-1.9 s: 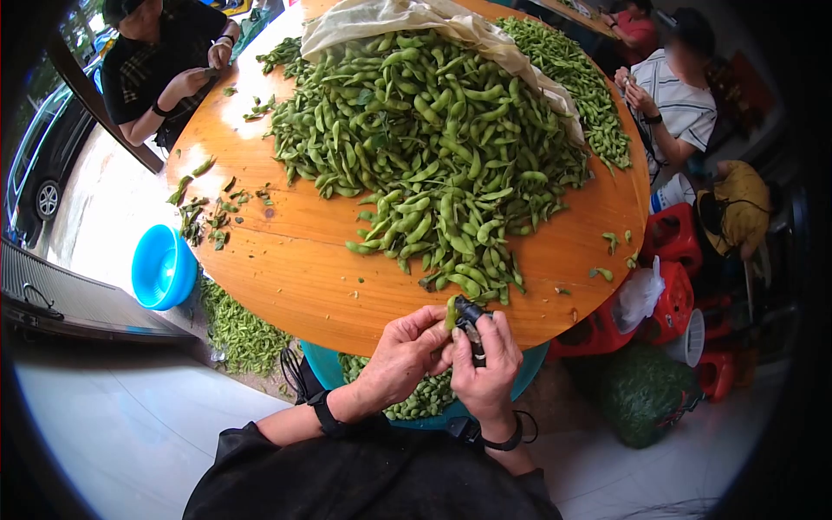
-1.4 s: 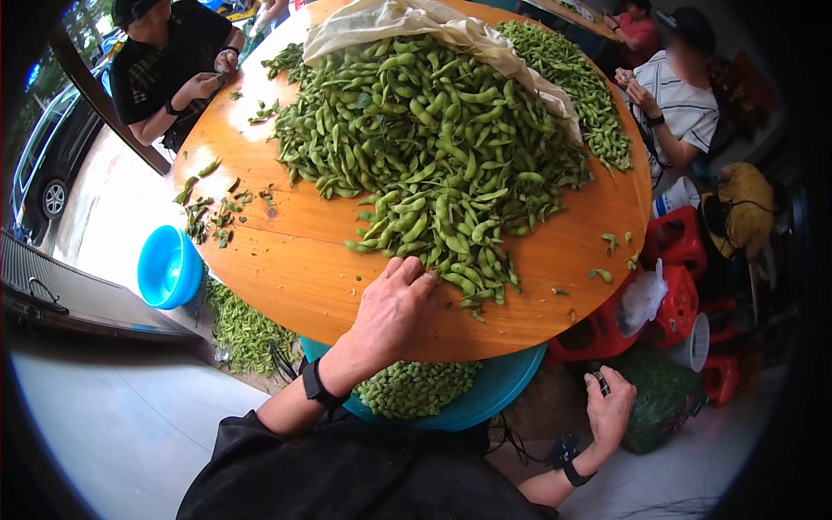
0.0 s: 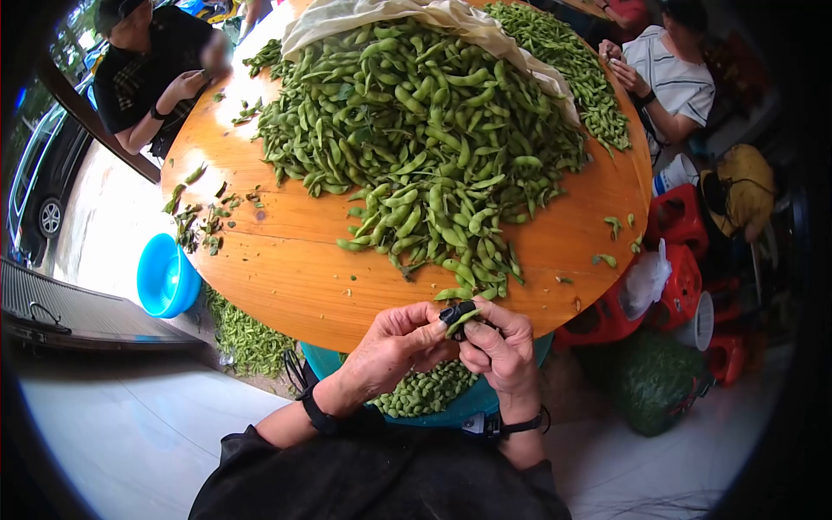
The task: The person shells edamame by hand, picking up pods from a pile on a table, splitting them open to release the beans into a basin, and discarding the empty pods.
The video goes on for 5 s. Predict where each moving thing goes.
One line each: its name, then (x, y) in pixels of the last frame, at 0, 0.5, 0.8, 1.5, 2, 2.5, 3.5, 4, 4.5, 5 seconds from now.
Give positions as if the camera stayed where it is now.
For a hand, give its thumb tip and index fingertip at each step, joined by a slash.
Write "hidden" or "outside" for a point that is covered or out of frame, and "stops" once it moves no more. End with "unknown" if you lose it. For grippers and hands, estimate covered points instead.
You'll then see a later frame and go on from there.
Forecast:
small black shelling tool: (464, 317) (471, 358) (484, 350) (482, 349) (469, 332) (468, 332) (539, 345) (558, 351) (477, 313) (474, 328)
green edamame pod: (460, 321) (440, 359) (457, 338) (457, 337) (449, 327) (449, 327) (524, 343) hidden hidden hidden
green edamame pod: hidden hidden hidden hidden hidden hidden hidden hidden (463, 302) (459, 330)
left hand: (437, 322)/(444, 331) (450, 332)/(448, 343) (469, 338)/(463, 335) (452, 338)/(467, 325) (438, 332)/(463, 324) (436, 334)/(462, 326) (464, 381)/(477, 387) (450, 292)/(456, 277) (449, 326)/(448, 320) (440, 340)/(439, 335)
right hand: (471, 327)/(459, 315) (454, 365)/(449, 359) (464, 353)/(460, 346) (468, 354)/(468, 339) (462, 342)/(465, 328) (461, 338)/(466, 327) (528, 356)/(532, 348) (553, 355)/(554, 342) (470, 321)/(461, 305) (469, 333)/(459, 318)

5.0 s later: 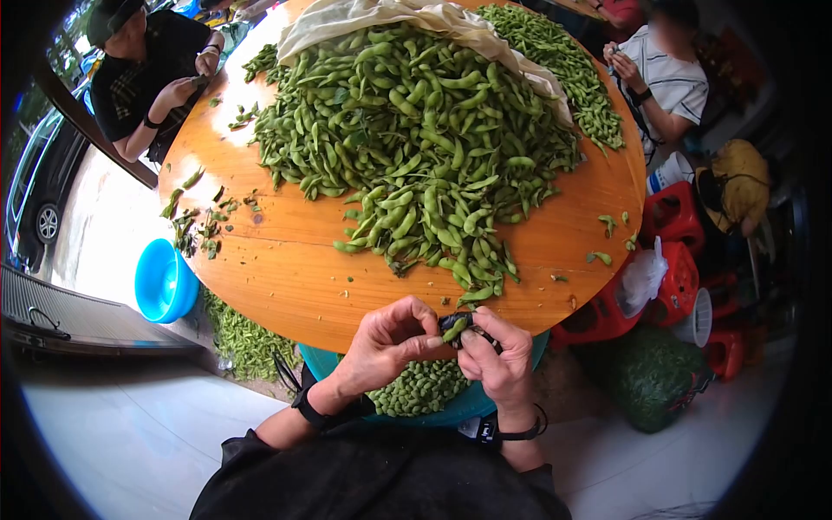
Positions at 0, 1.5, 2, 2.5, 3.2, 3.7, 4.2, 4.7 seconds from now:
small black shelling tool: (471, 326) (467, 326) (539, 346) (568, 363) (487, 322) (490, 333) (493, 351) (494, 351)
green edamame pod: (455, 329) (452, 326) (516, 344) hidden hidden hidden hidden hidden
green edamame pod: hidden hidden hidden hidden (474, 331) (474, 339) (478, 363) (478, 352)
left hand: (437, 339)/(435, 334) (439, 330)/(460, 318) (452, 364)/(480, 354) (472, 301)/(477, 290) (464, 340)/(463, 328) (469, 348)/(467, 344) (471, 363)/(467, 364) (471, 356)/(468, 363)
right hand: (466, 332)/(455, 317) (459, 338)/(465, 324) (527, 354)/(526, 346) (559, 364)/(561, 355) (487, 337)/(473, 321) (485, 351)/(476, 330) (497, 364)/(488, 355) (488, 367)/(482, 354)

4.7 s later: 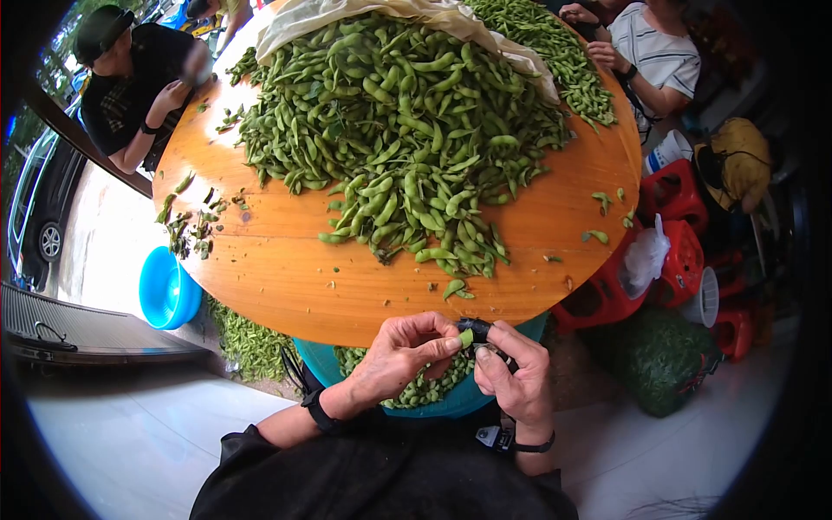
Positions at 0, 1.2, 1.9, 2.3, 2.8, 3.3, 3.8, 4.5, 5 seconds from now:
small black shelling tool: (482, 337) (423, 271) (450, 285) (448, 283) (462, 293) (477, 299) (507, 292) (526, 288) (524, 287)
short green edamame pod: (454, 287) (454, 287) (319, 287) (207, 269) stops
green edamame pod: hidden hidden hidden hidden hidden hidden (482, 360) (461, 327) (349, 311)
left hand: (458, 342)/(456, 349) (395, 392)/(408, 374) (333, 299)/(331, 269) (376, 325)/(379, 274) (263, 255)/(262, 231) (416, 259)/(412, 242) (456, 366)/(468, 347) (432, 343)/(441, 317) (344, 325)/(345, 303)
right hand: (477, 353)/(470, 340) (426, 297)/(421, 278) (450, 295)/(448, 279) (449, 291)/(447, 276) (461, 301)/(461, 288) (476, 307)/(478, 297) (501, 303)/(504, 296) (522, 297)/(518, 284) (520, 295)/(516, 283)

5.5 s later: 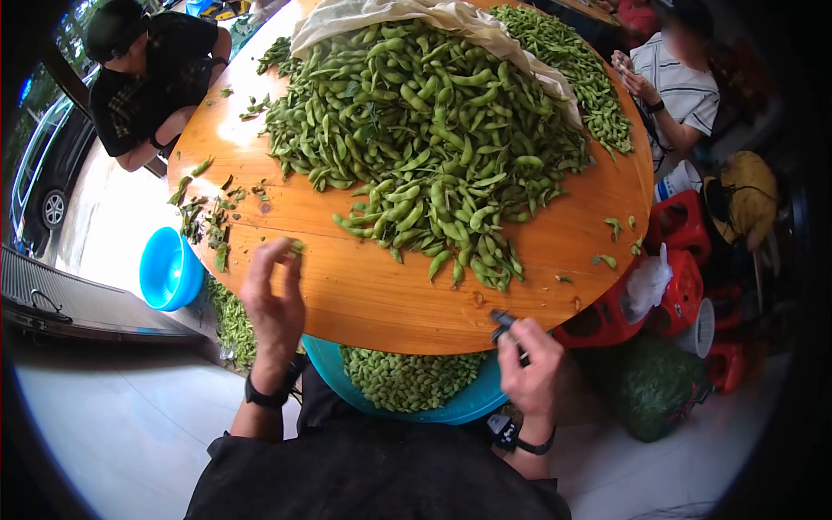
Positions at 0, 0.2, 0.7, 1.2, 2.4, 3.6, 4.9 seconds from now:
small black shelling tool: (506, 328) (471, 347) (533, 328) (490, 332) (477, 315) (472, 288) (476, 304)
green edamame pod: (295, 247) (373, 276) (476, 335) (482, 338) (455, 314) hidden hidden
left hand: (296, 260)/(290, 246) (367, 285)/(366, 268) (459, 346)/(459, 343) (463, 338)/(463, 341) (447, 320)/(468, 319) (453, 295)/(447, 288) (458, 303)/(455, 302)
right hand: (506, 339)/(507, 328) (476, 358)/(476, 346) (527, 341)/(523, 330) (495, 344)/(483, 326) (472, 321)/(473, 312) (472, 297)/(461, 280) (476, 313)/(478, 297)

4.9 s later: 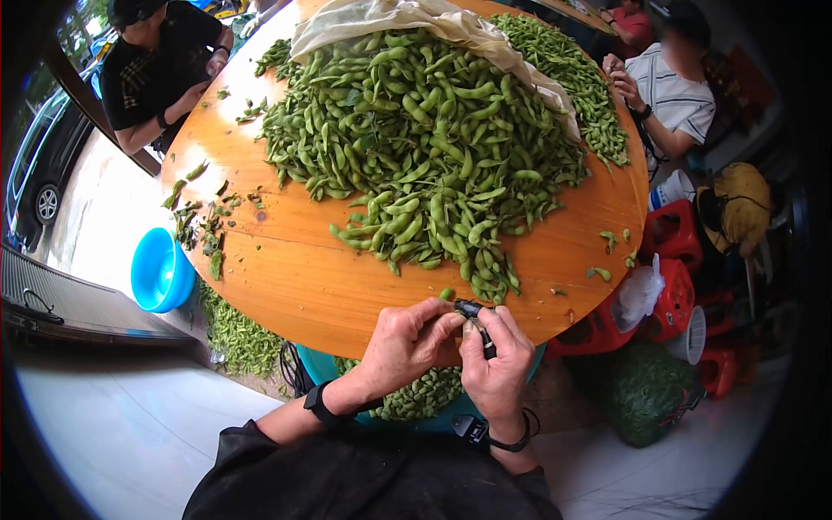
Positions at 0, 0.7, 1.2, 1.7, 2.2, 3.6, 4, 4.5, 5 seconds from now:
small black shelling tool: (474, 318) (473, 314) (607, 374) (492, 308) (475, 300) (461, 289) (452, 286) (465, 288) (480, 292)
small green edamame pod: (446, 294) (446, 294) (445, 296) (454, 284) (469, 295) (449, 287) (439, 286) (451, 285) (463, 287)
left hand: (456, 318)/(453, 316) (447, 313)/(458, 306) (446, 308)/(442, 296) (440, 292)/(442, 280) (458, 303)/(451, 300) (448, 286)/(464, 271) (439, 292)/(457, 268) (440, 292)/(458, 272) (442, 303)/(463, 275)
right hand: (474, 327)/(476, 312) (470, 326)/(472, 313) (599, 377)/(603, 365) (489, 316)/(488, 304) (473, 307)/(458, 296) (456, 308)/(461, 289) (441, 310)/(449, 293) (461, 302)/(465, 286) (474, 301)/(476, 287)

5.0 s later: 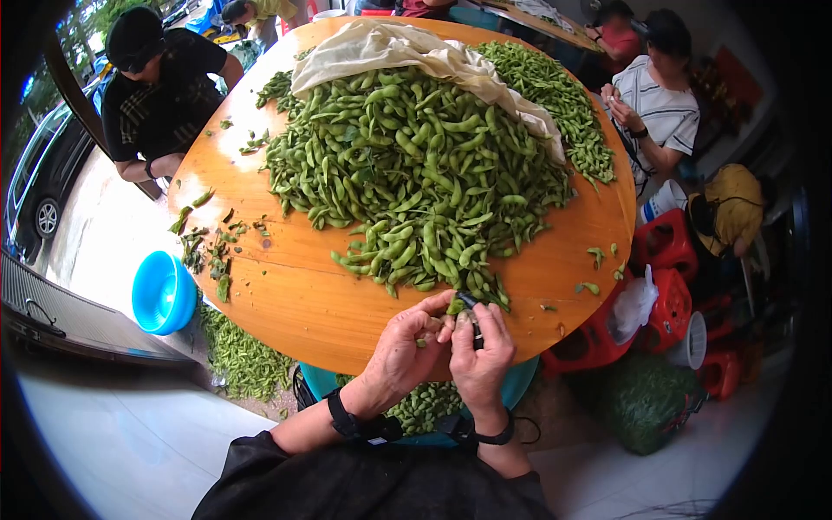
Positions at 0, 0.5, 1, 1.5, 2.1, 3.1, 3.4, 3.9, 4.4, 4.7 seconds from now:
small black shelling tool: (471, 309) (608, 378) (586, 366) (573, 355) (554, 349) (439, 327) (445, 331) (453, 342) (446, 337) (440, 325)
small green edamame pod: (455, 305) (590, 367) hidden hidden hidden hidden hidden hidden hidden hidden
green edamame pod: hidden hidden hidden (322, 298) (330, 297) (438, 330) (422, 327) (429, 350) (433, 334) (431, 325)
left hand: (436, 321)/(455, 295) (455, 382)/(473, 400) (477, 398)/(479, 343) (253, 289)/(243, 267) (322, 301)/(320, 289) (415, 331)/(422, 319) (436, 334)/(426, 313) (432, 336)/(434, 339) (423, 323)/(439, 319) (423, 316)/(442, 316)
right hand: (465, 318)/(467, 305) (597, 375)/(595, 363) (581, 367)/(585, 356) (572, 356)/(575, 348) (551, 358)/(547, 349) (446, 335)/(435, 326) (439, 342)/(440, 331) (436, 353)/(431, 346) (438, 343)/(439, 332) (434, 340)/(433, 323)

